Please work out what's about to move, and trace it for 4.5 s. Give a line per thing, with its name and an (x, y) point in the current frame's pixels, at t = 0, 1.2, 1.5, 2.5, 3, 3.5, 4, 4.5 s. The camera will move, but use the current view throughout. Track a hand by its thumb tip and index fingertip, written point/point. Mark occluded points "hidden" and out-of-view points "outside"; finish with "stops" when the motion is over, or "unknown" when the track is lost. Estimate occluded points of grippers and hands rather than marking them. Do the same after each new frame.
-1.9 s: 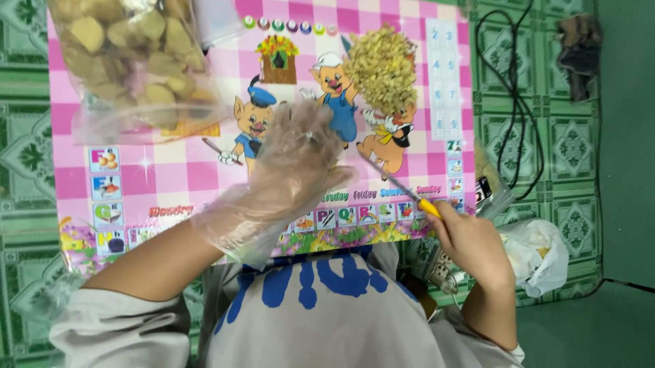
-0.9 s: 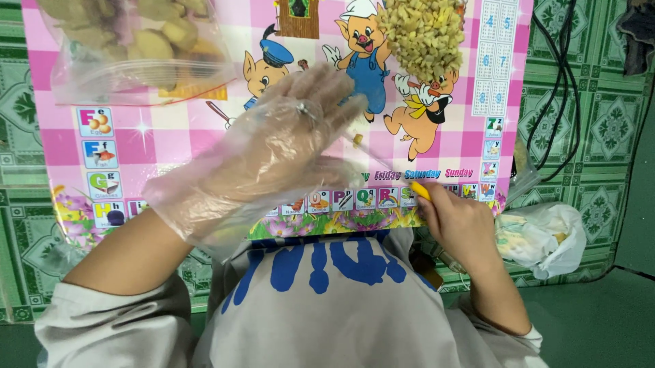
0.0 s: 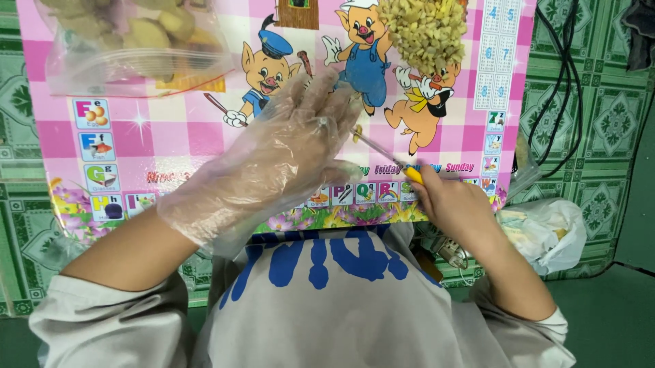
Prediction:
yellow-handled knife: (399, 165) (403, 162) (404, 164) (400, 165) (411, 163) (451, 181) (418, 142) (424, 101)
small ginger bits: (357, 133) (354, 138) (350, 145) (357, 135) hidden hidden hidden hidden
left hand: (350, 177)/(352, 102) (349, 160)/(353, 93) (352, 164)/(363, 94) (343, 169)/(347, 120) (350, 162)/(356, 112) (317, 102)/(316, 102) (297, 85)/(329, 74) (327, 105)/(349, 91)
right hand: (417, 183)/(425, 167) (421, 177)/(433, 164) (419, 182)/(418, 165) (417, 180)/(428, 164) (430, 181)/(432, 174) (475, 195)/(492, 188) (439, 159)/(449, 148) (447, 126)/(458, 124)

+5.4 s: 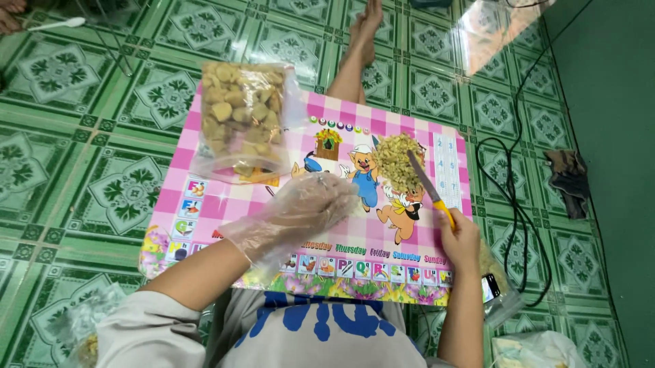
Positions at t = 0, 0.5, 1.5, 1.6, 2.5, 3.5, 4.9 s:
left hand: (355, 197)/(358, 188) (354, 206)/(353, 206) (349, 217)/(348, 207) (344, 213)/(343, 204) (351, 209)/(354, 201) (349, 195)/(348, 189) (348, 206)/(352, 196)

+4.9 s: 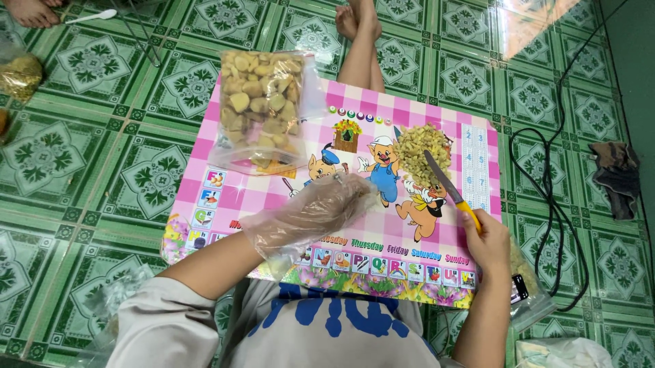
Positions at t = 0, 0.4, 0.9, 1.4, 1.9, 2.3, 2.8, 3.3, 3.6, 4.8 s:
yellow-handled knife: (454, 194) (472, 185) (477, 198) stops
left hand: (366, 200)/(370, 190) (364, 199)/(366, 185) (385, 208)/(389, 202) (385, 199)/(383, 200) (384, 199)/(382, 201) (385, 199)/(382, 204) (387, 199)/(385, 203) (395, 200)/(390, 204) (393, 200)/(388, 205) (368, 208)/(373, 201)
right hand: (465, 215)/(463, 223) (478, 207)/(483, 207) (522, 234)/(519, 229) (520, 296)/(534, 290) (511, 307)/(515, 292) (488, 325)/(494, 325) (486, 322)/(494, 326) (487, 321)/(496, 327) (488, 320)/(496, 326) (540, 341)/(538, 336)

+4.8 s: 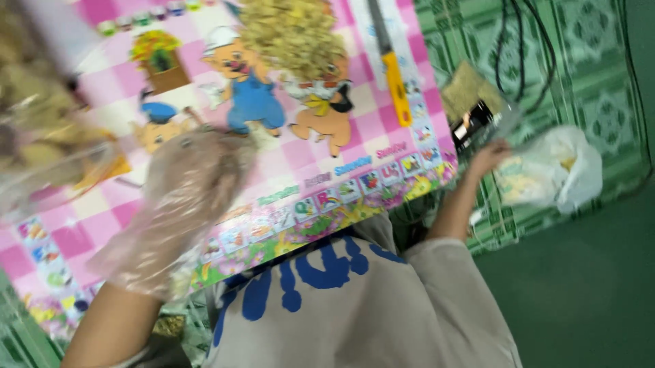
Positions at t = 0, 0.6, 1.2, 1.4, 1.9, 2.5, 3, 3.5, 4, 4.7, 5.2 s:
yellow-handled knife: (388, 55) (383, 60) (312, 189) (303, 190) (296, 196) (289, 197) (289, 192) (286, 199) (279, 189) (291, 184) (304, 176)
ginger slice: hidden (218, 187) (186, 206) (178, 207) (214, 192) (240, 185) (240, 184) (239, 191) (248, 191) (244, 193) (218, 196)
left hand: (241, 166)/(243, 151) (239, 221)/(231, 150) (211, 224)/(160, 180) (199, 218)/(154, 193) (200, 214)/(199, 190) (241, 196)/(223, 182) (240, 195)/(219, 176) (243, 201)/(224, 171) (253, 204)/(237, 177) (237, 203)/(233, 178) (224, 209)/(204, 187)
right hand: (505, 146)/(502, 142) (394, 113)/(413, 95) (354, 207)/(347, 188) (345, 209)/(333, 186) (332, 216)/(318, 187) (329, 216)/(310, 195) (324, 209)/(306, 188) (324, 219)/(311, 199) (313, 207)/(303, 189) (319, 200)/(315, 178) (338, 195)/(321, 178)

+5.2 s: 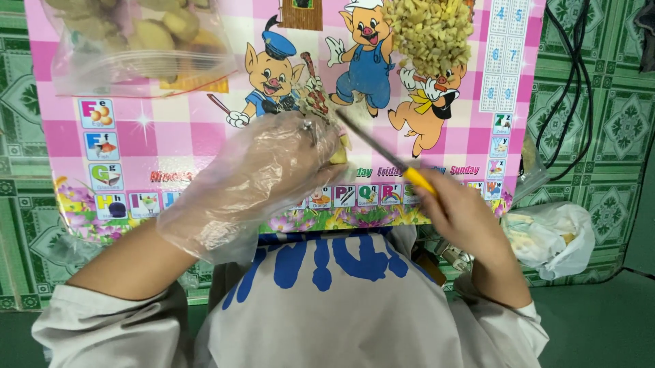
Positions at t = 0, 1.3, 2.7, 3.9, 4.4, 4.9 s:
yellow-handled knife: (399, 164) (416, 176) (394, 177) (381, 182) (384, 180) (397, 181)
ginger slice: (339, 152) (314, 103) hidden hidden hidden hidden
left hand: (343, 167)/(325, 137) (331, 141)/(327, 90) (335, 167)/(338, 97) (337, 163)/(341, 94) (343, 159)/(345, 98) (351, 149)/(354, 134)
right hand: (419, 193)/(408, 171) (445, 210)/(426, 178) (422, 204)/(404, 179) (395, 205)/(401, 193) (396, 201)/(405, 185) (410, 203)/(423, 193)

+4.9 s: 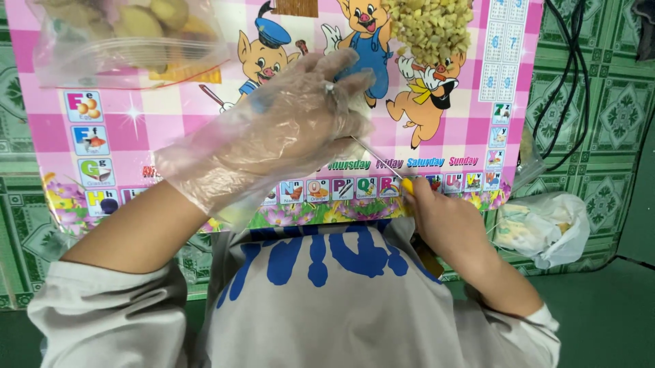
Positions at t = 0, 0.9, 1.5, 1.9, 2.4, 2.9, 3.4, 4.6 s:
yellow-handled knife: (395, 173) (407, 170) (401, 172) (414, 167) (411, 162) (406, 160) (402, 158) (444, 163)
left hand: (349, 140)/(352, 124) (331, 161)/(357, 104) (332, 162)/(356, 105) (334, 164)/(358, 100) (333, 162)/(354, 102) (335, 162)/(355, 104) (346, 159)/(359, 103) (352, 144)/(362, 93)
right hand: (408, 195)/(422, 185) (428, 190)/(432, 174) (420, 191)/(419, 183) (439, 184)/(444, 177) (429, 176)/(443, 177) (423, 173)/(437, 171) (419, 174)/(433, 161) (468, 184)/(481, 172)

